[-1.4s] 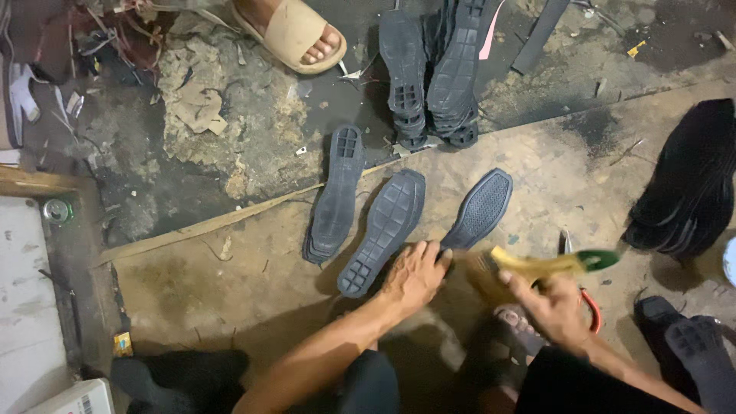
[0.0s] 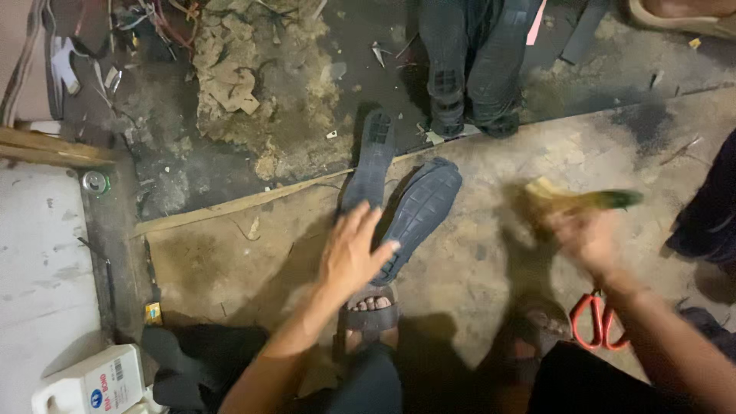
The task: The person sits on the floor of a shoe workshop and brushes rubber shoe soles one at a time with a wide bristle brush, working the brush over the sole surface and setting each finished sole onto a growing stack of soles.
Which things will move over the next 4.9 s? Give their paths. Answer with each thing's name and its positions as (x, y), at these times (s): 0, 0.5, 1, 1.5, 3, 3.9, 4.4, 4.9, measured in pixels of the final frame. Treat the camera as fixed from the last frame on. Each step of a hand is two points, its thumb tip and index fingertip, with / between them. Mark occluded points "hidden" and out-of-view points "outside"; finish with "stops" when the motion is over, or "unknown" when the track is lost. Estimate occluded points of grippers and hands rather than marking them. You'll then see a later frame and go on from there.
wide bristle brush with yellow and green handle: (572, 201) (488, 346) (627, 217) (487, 263) (499, 289) (561, 271) (556, 275) (648, 186)
black rubber shoe sole: (370, 173) (372, 189) (489, 147) (494, 224) (497, 223) (503, 219) (503, 231) (481, 235)
left hand: (394, 244)/(374, 205) (390, 148)/(383, 106) (424, 220)/(417, 185) (446, 282)/(445, 262) (447, 265)/(451, 258) (469, 289)/(473, 256) (448, 275)/(462, 257) (423, 273)/(430, 251)
right hand: (558, 226)/(557, 229) (489, 345)/(483, 330) (596, 224)/(594, 212) (491, 260)/(493, 250) (490, 310)/(489, 302) (531, 282)/(528, 269) (520, 281)/(517, 260) (606, 189)/(616, 193)

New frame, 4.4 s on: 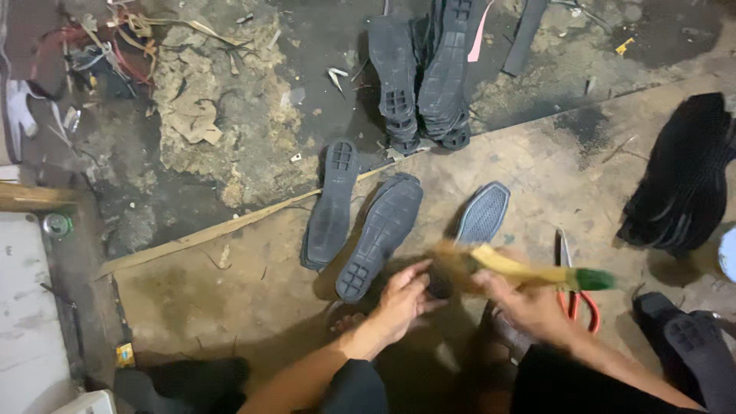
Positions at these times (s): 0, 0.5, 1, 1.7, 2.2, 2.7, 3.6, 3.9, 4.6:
wide bristle brush with yellow and green handle: (520, 270) (594, 179) (430, 315) (491, 274) (582, 228) (520, 203) (492, 283) (494, 286) (468, 276)
black rubber shoe sole: (473, 233) (449, 239) (385, 229) (381, 237) stops
black rubber shoe sole: (332, 202) (332, 202) (332, 202) (337, 214) (458, 175) (464, 252) (478, 235) stops
left hand: (423, 281)/(434, 262) (394, 282)/(400, 259) (367, 276)/(366, 259) (352, 174)/(339, 130) (395, 232)/(394, 214) (426, 299)/(428, 276) (420, 270)/(425, 272) (420, 270)/(426, 274) (430, 324)/(441, 309)
right hand: (487, 279)/(484, 260) (558, 186)/(568, 188) (449, 308)/(434, 304) (500, 280)/(496, 272) (545, 231)/(542, 223) (514, 225)/(507, 216) (465, 311)/(469, 313) (466, 323)/(490, 338) (481, 277)/(476, 273)

